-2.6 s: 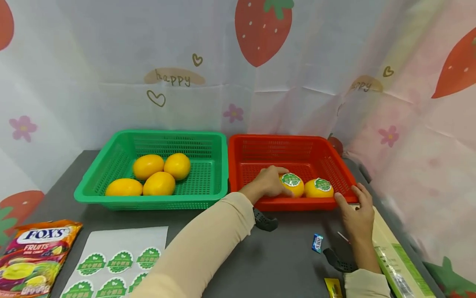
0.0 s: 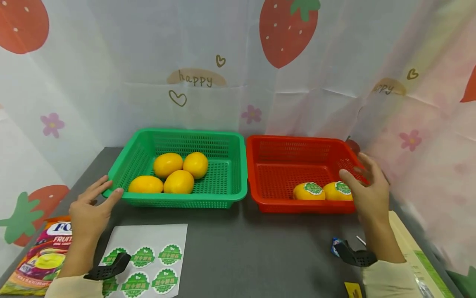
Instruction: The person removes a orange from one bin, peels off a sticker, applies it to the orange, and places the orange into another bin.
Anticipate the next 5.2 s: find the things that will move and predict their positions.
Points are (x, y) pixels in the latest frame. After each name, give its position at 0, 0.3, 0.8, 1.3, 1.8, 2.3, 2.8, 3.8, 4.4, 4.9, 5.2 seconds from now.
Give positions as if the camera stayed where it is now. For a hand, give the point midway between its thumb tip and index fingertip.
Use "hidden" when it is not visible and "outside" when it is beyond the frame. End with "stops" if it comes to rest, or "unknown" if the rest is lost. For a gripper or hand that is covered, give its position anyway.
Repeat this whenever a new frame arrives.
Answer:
orange: (178, 183) (178, 183) (178, 183) (179, 181) (179, 185) (182, 180) (223, 187) (259, 237) (253, 240) stops
left hand: (123, 183) (122, 182) (124, 182) (123, 181) (123, 181) (122, 182) (123, 181) (146, 197) (175, 232) stops
right hand: (339, 159) (277, 141) (203, 157) (180, 171) (185, 180) (181, 175) (223, 182) (257, 229) (254, 235) stops

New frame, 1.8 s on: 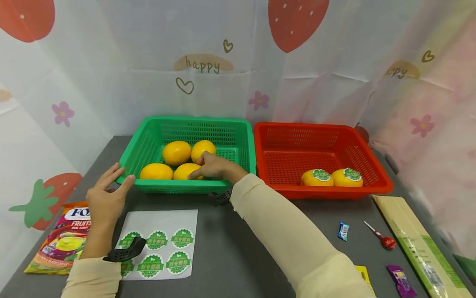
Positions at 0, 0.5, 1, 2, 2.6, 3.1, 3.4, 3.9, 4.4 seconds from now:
orange: (188, 174) (190, 168) (233, 176) (266, 223) (262, 226) stops
left hand: (134, 170) (133, 171) (134, 170) (158, 185) (186, 219) (186, 222) (184, 222) (185, 224) (185, 215)
right hand: (193, 168) (189, 164) (232, 171) (265, 216) (262, 221) stops

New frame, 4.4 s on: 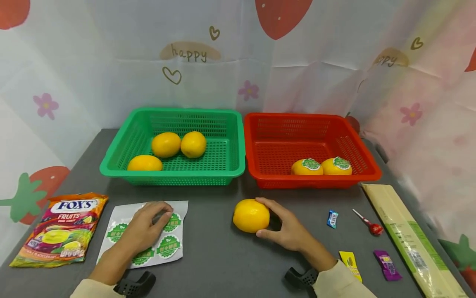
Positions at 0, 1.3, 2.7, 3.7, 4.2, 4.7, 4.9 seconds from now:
orange: (251, 215) (252, 216) (253, 214) (252, 214) (253, 214) (262, 197) (274, 160)
round green and white sticker: (173, 221) (252, 212) (254, 211) (252, 210) (253, 211) (262, 193) (272, 156)
left hand: (175, 208) (248, 198) (252, 207) (244, 199) (252, 207) (259, 190) (269, 158)
right hand: (253, 211) (253, 210) (254, 206) (285, 183) (353, 159) (353, 166) (353, 167)

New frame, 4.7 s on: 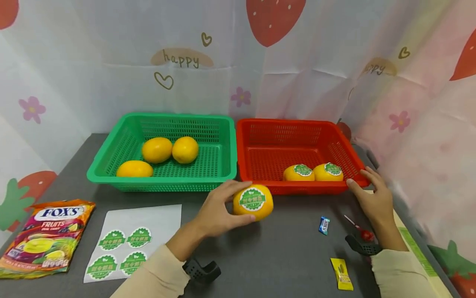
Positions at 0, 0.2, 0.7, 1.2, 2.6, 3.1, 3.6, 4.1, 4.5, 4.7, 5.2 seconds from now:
orange: (253, 203) (265, 165) (273, 167) (270, 174) (265, 174) stops
round green and white sticker: (252, 199) (263, 162) (272, 162) (275, 172) (267, 173) stops
left hand: (250, 196) (260, 164) (268, 163) (272, 169) (120, 156) (119, 162) unknown
right hand: (344, 172) (344, 173) (344, 172) (345, 172) (344, 172) (326, 137) (238, 109) (185, 127) (186, 142) (187, 144) (188, 155)

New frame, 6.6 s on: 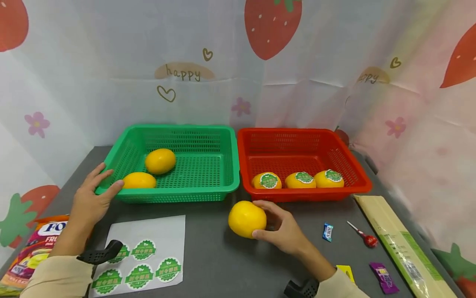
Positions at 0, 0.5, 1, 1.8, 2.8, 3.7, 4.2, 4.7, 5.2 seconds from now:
round green and white sticker: (144, 249) (144, 249) (144, 249) (145, 240) (250, 219) (249, 220) (249, 219) (253, 222) (250, 217)
left hand: (123, 173) (132, 200) (147, 226) (145, 226) (245, 206) (251, 215) (243, 207) (250, 211) (246, 210)
right hand: (249, 212) (250, 214) (246, 218) (248, 217) (249, 219) (248, 220) (250, 216) (252, 211) (279, 192)

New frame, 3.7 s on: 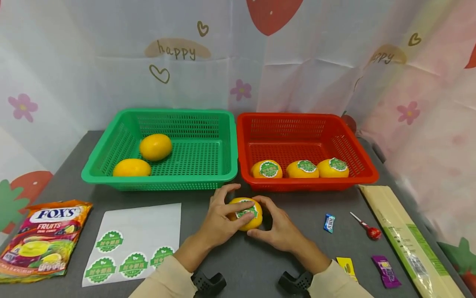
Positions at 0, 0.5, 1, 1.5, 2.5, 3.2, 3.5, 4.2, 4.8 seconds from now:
orange: (245, 214) (245, 214) (246, 213) (246, 213) (245, 213) (279, 153) (308, 138) (316, 150) (321, 154)
round green and white sticker: (247, 212) (246, 210) (251, 213) (247, 209) (246, 208) (280, 146) (309, 129) (318, 143) (325, 147)
left hand: (249, 206) (242, 197) (248, 202) (244, 201) (246, 207) (275, 149) (299, 133) (309, 144) (306, 151)
right hand: (246, 211) (248, 208) (250, 202) (279, 183) (350, 164) stops

